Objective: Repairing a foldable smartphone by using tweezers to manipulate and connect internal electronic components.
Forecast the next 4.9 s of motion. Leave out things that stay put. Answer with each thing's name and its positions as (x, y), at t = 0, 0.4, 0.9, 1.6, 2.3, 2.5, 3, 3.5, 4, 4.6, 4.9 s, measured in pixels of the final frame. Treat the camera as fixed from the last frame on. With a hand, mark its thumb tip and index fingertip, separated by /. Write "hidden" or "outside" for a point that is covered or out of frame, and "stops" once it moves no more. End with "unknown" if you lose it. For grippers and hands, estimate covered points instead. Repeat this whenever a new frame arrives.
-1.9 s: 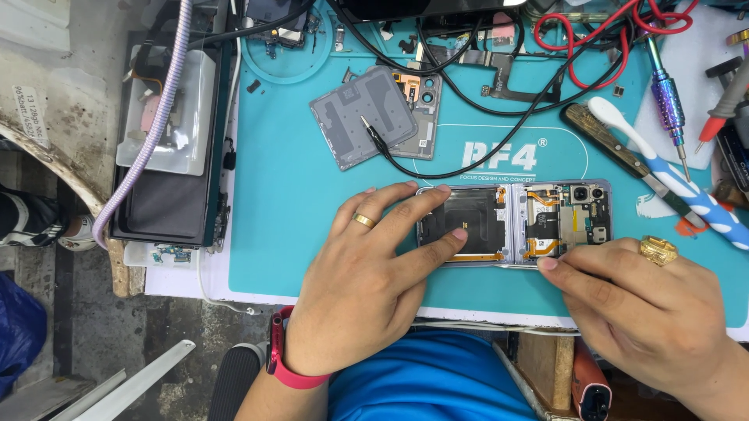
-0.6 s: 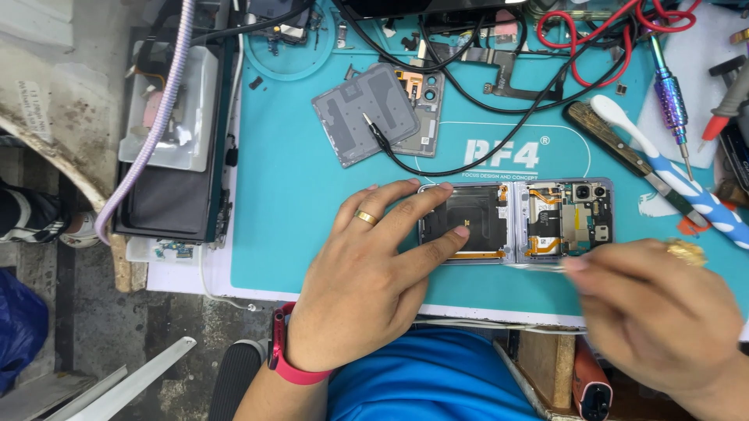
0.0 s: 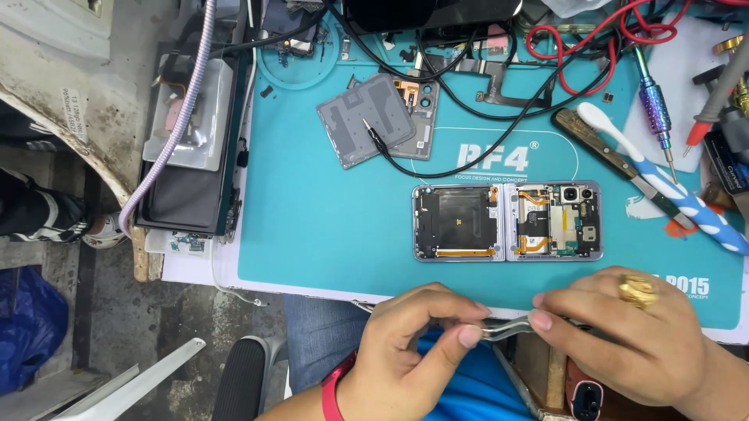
curved metal tweezers: (548, 324) (592, 276) (530, 265) (542, 272) (547, 359) (580, 308) (499, 265) (478, 267) (474, 270) stops
left hand: (475, 327)/(483, 316) (428, 343)/(456, 335) (418, 270)/(435, 240) (421, 268)/(431, 242) (435, 329)/(445, 313) (370, 328)/(391, 319) (400, 252)/(400, 196) (422, 264)/(402, 197) stops
right hand: (574, 354)/(536, 314) (603, 292)/(603, 272) (558, 278)/(539, 263) (565, 280)/(543, 272) (572, 372)/(540, 379) (561, 399)/(553, 297) (486, 255)/(471, 229) (463, 260)/(442, 236) (460, 264)/(435, 240) stops

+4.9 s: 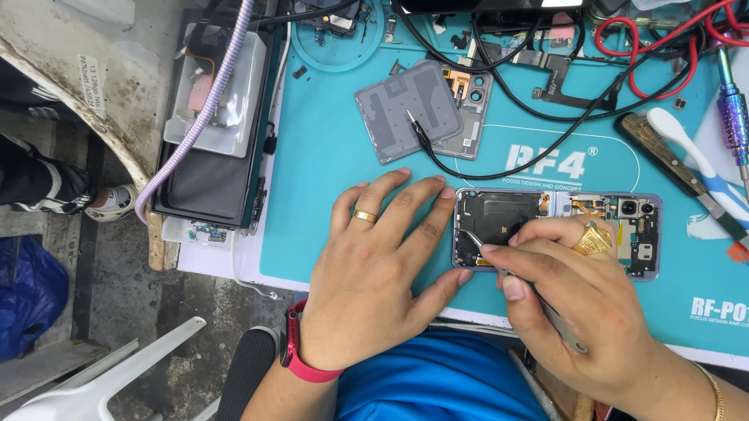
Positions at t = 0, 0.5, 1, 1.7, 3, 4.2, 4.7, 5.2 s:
curved metal tweezers: (523, 288) (521, 283) (524, 290) (525, 288) (528, 292) (534, 297) stops
right hand: (511, 282)/(486, 253) (513, 279)/(487, 245) (513, 284)/(486, 256) (511, 281)/(488, 252) (513, 285)/(487, 261) (517, 286)/(486, 268) stops

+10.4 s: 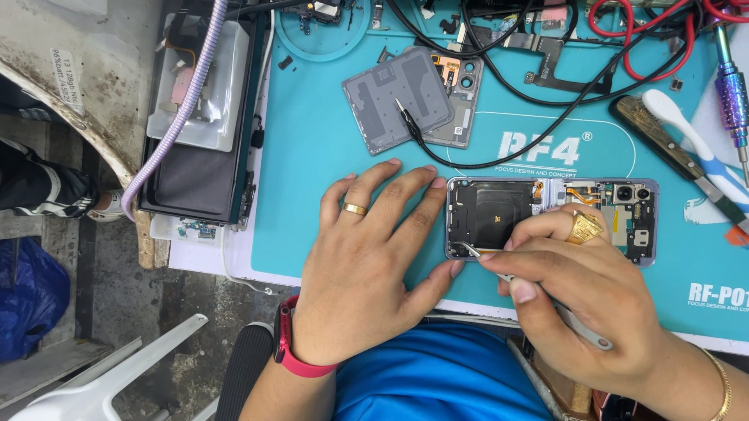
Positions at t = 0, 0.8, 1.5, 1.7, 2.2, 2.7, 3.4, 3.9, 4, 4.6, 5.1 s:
curved metal tweezers: (534, 291) (531, 292) (533, 290) (533, 295) (533, 291) (538, 297) (568, 276) (566, 276) (566, 276) (535, 299) (537, 301)
right hand: (516, 282)/(483, 263) (517, 282)/(482, 265) (517, 279)/(482, 262) (518, 283)/(483, 269) (517, 280)/(483, 264) (518, 285)/(483, 272) (558, 261)/(525, 239) (552, 259)/(520, 241) (553, 260)/(520, 238) (520, 289)/(492, 271) (517, 285)/(492, 282)

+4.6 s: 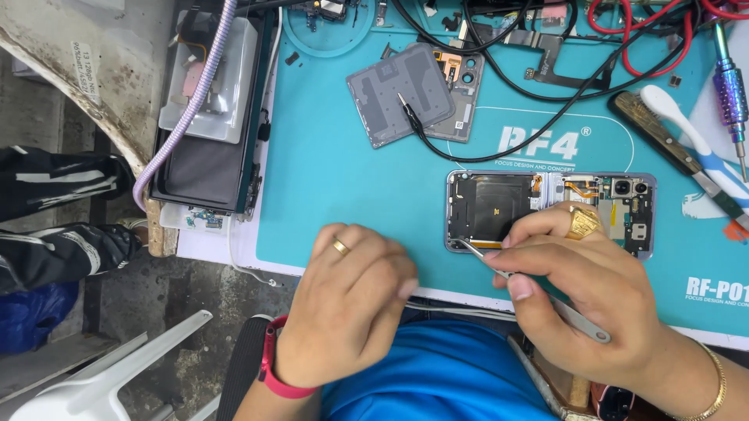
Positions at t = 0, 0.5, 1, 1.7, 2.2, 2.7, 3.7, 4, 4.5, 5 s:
curved metal tweezers: (532, 288) (534, 290) (535, 285) (549, 274) (525, 259) (525, 260) (523, 258) (524, 262) (524, 263) (522, 257)
left hand: (407, 275)/(405, 280) (434, 249)/(434, 221) (435, 249)/(436, 224) (429, 280)/(419, 288) (414, 245)/(419, 237) (458, 257)/(435, 188) stops
right hand: (517, 278)/(491, 260) (515, 274)/(491, 271) (520, 273)/(494, 262) (538, 270)/(520, 236) (511, 255)/(497, 234) (513, 255)/(496, 235) (512, 255)/(495, 232) (512, 256)/(495, 236) (515, 258)/(494, 239) (516, 254)/(497, 231)

